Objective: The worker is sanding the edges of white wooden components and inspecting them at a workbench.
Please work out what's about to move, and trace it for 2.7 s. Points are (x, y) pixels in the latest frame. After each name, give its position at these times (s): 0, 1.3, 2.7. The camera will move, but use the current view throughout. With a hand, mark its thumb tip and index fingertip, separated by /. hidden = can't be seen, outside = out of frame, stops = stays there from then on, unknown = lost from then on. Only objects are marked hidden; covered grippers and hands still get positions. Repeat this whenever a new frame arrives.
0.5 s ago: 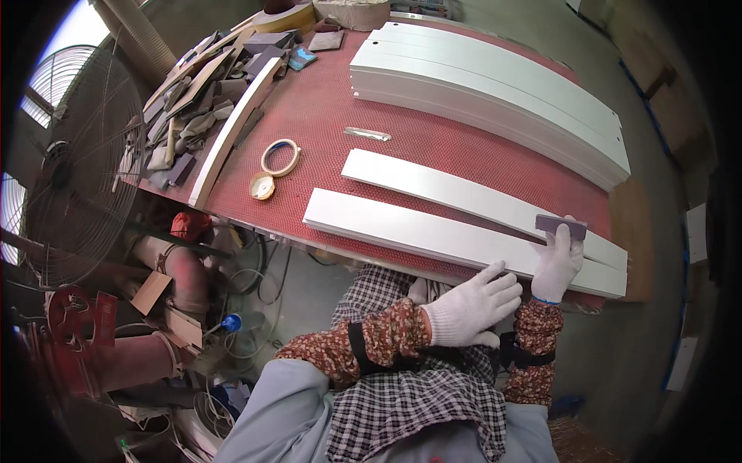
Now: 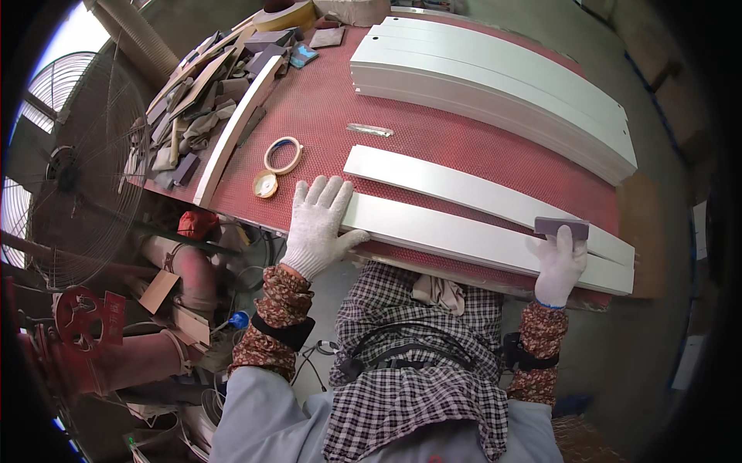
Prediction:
purple and blue sanding block: (561, 228) (406, 257) (548, 283)
right hand: (564, 229)/(565, 217) (404, 261)/(401, 244) (544, 277)/(555, 270)

